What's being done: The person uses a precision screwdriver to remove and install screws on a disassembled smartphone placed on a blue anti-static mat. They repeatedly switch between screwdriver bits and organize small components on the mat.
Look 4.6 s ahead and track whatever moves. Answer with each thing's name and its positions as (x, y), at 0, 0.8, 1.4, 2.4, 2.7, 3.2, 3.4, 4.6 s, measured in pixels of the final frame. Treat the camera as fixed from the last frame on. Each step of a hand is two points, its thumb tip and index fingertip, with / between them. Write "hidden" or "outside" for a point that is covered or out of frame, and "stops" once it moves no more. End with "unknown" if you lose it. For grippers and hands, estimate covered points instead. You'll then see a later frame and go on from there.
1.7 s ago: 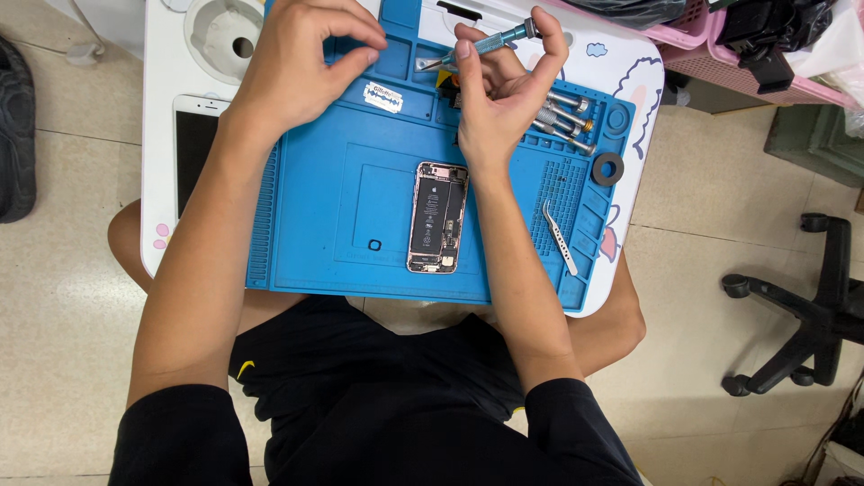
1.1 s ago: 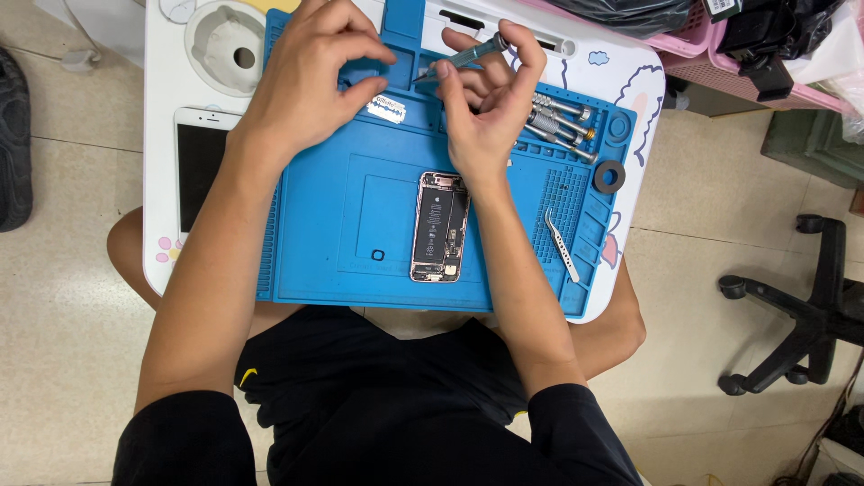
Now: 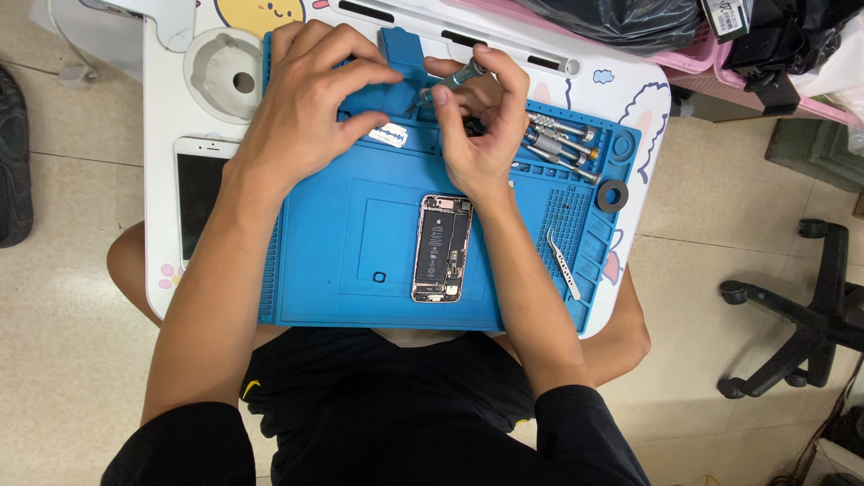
teal precision screwdriver: (454, 80) (450, 80) (440, 85) (509, 100) (485, 118) (489, 120) (491, 119) (497, 120)
left hand: (391, 123)/(398, 78) (388, 123)/(394, 86) (388, 122)/(391, 90) (391, 107)/(390, 81) (391, 107)/(388, 79) (388, 107)/(388, 78) (389, 104)/(388, 81) (432, 133)/(430, 127)
right hand: (444, 89)/(479, 55) (435, 92)/(465, 58) (432, 94)/(452, 61) (503, 103)/(551, 74) (479, 119)/(521, 97) (479, 123)/(519, 101) (482, 121)/(524, 101) (494, 119)/(539, 102)

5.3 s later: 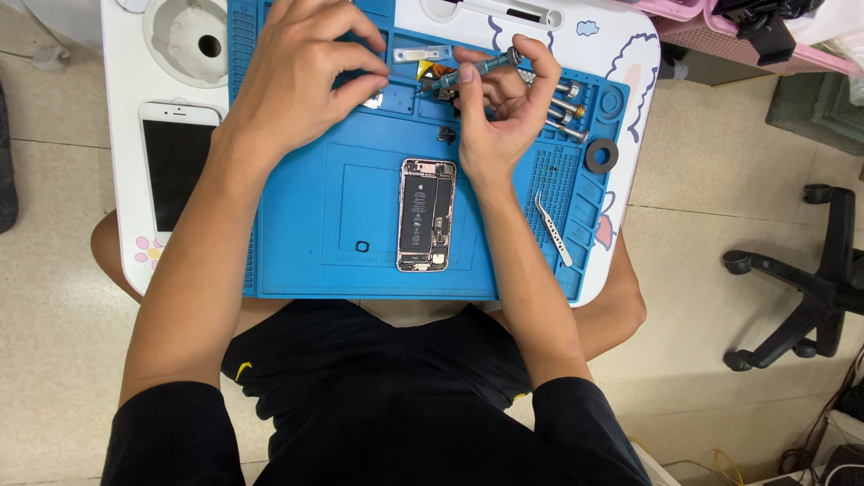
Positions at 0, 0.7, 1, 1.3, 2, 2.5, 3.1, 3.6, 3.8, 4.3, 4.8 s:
teal precision screwdriver: (475, 70) (468, 74) (467, 75) (491, 81) (540, 143) (520, 146) stops
double-edge razor blade: (371, 100) (346, 94) (338, 93) stops
left hand: (389, 77)/(385, 73) (354, 140)/(356, 94) (345, 138)/(345, 89) (393, 184)/(387, 137) (409, 189)/(411, 155) (415, 138)/(412, 109) (412, 115)/(413, 92) (419, 100)/(412, 91) (413, 88)/(408, 88) (402, 70)/(393, 66) (410, 56)/(407, 57)
right hand: (469, 70)/(513, 47) (462, 75)/(503, 51) (460, 76)/(502, 51) (490, 75)/(535, 61) (546, 138)/(595, 126) (523, 143)/(562, 128) stops

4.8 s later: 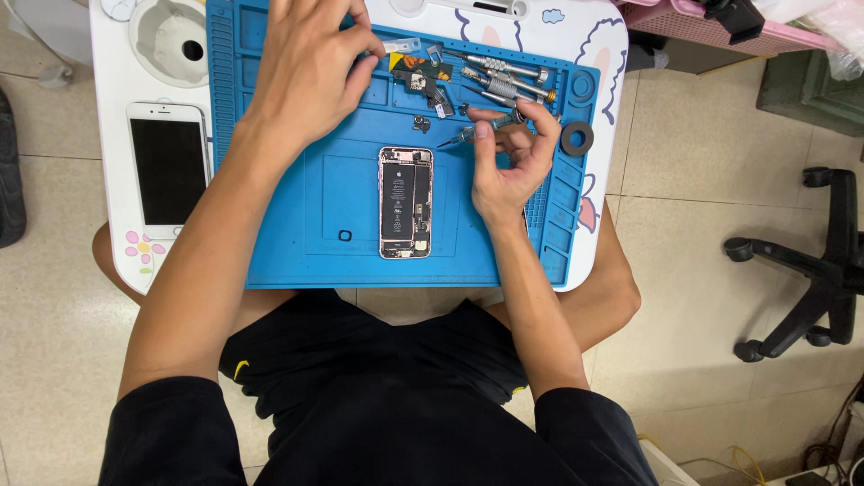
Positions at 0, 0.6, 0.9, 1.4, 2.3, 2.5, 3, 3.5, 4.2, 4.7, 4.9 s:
teal precision screwdriver: (485, 127) (487, 129) (484, 126) (460, 115) (414, 128) (412, 129) (408, 130) (390, 143) (394, 136) (379, 142) (385, 140)
left hand: (375, 50)/(372, 51) (398, 190)/(389, 135) (396, 178)/(387, 139) (399, 172)/(384, 140) (395, 171)/(379, 143) stops
right hand: (484, 125)/(517, 107) (494, 128)/(524, 107) (498, 129)/(524, 104) (467, 114)/(500, 75) (420, 134)/(433, 111) (420, 132)/(434, 110) (416, 133)/(429, 112) (390, 144)/(399, 129) (392, 135)/(397, 124) (390, 140)/(386, 132) (396, 139)/(392, 127)

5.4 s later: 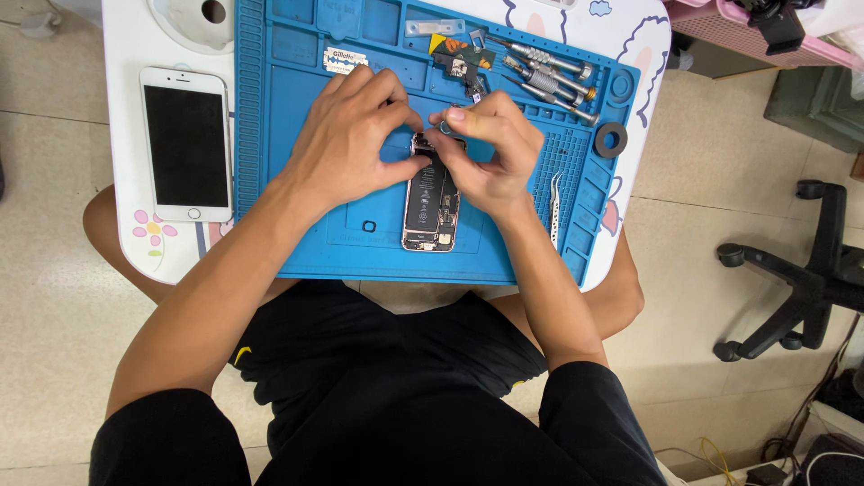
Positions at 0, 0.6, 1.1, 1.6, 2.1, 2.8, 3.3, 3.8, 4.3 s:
right hand: (432, 126)/(452, 116) (435, 125)/(437, 104) (442, 127)/(442, 105) (439, 134)/(447, 103) (443, 132)/(445, 105) (428, 128)/(445, 99) (438, 130)/(457, 96) (441, 131)/(463, 98) (443, 130)/(468, 97)

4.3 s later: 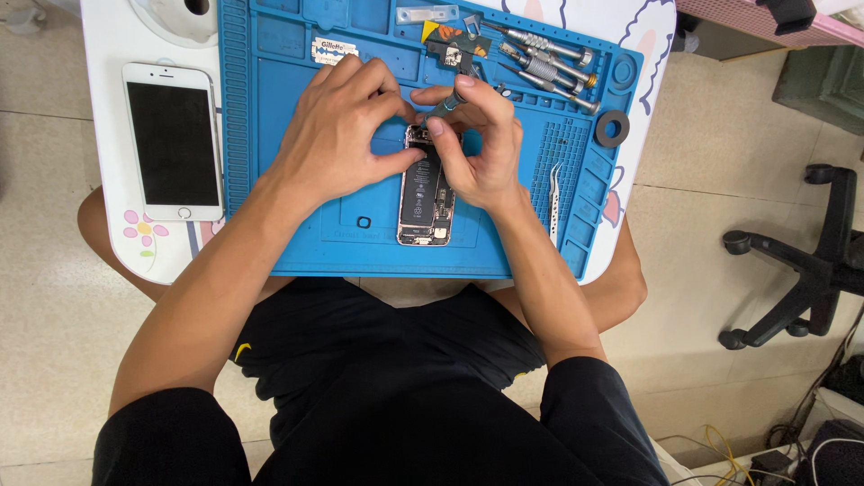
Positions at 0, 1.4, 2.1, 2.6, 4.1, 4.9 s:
teal precision screwdriver: (443, 107) (474, 72) (502, 73) (511, 68) (507, 94) (500, 101)
left hand: (421, 153)/(407, 121) (404, 100)/(397, 83) (398, 82)/(398, 82) (397, 72)/(400, 67) (417, 172)/(414, 121) (411, 196)/(416, 114)
right hand: (437, 120)/(460, 85) (468, 76)/(511, 43) (492, 77)/(537, 50) (501, 72)/(549, 41) (512, 95)/(568, 58) (494, 107)/(537, 79)

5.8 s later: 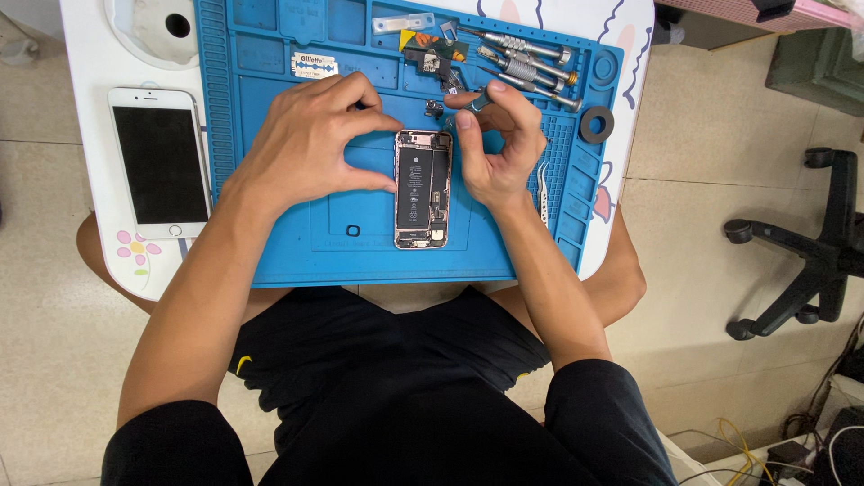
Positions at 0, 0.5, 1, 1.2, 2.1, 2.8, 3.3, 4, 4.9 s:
teal precision screwdriver: (473, 108) (471, 113) (459, 122) (463, 114) (456, 119) stops
right hand: (465, 116)/(490, 91) (462, 120)/(485, 97) (446, 125)/(474, 114) (453, 115)/(480, 104) (453, 119)/(468, 111) (447, 123)/(470, 117) (457, 119)/(474, 119) (468, 119)/(478, 110) (454, 118)/(459, 110)

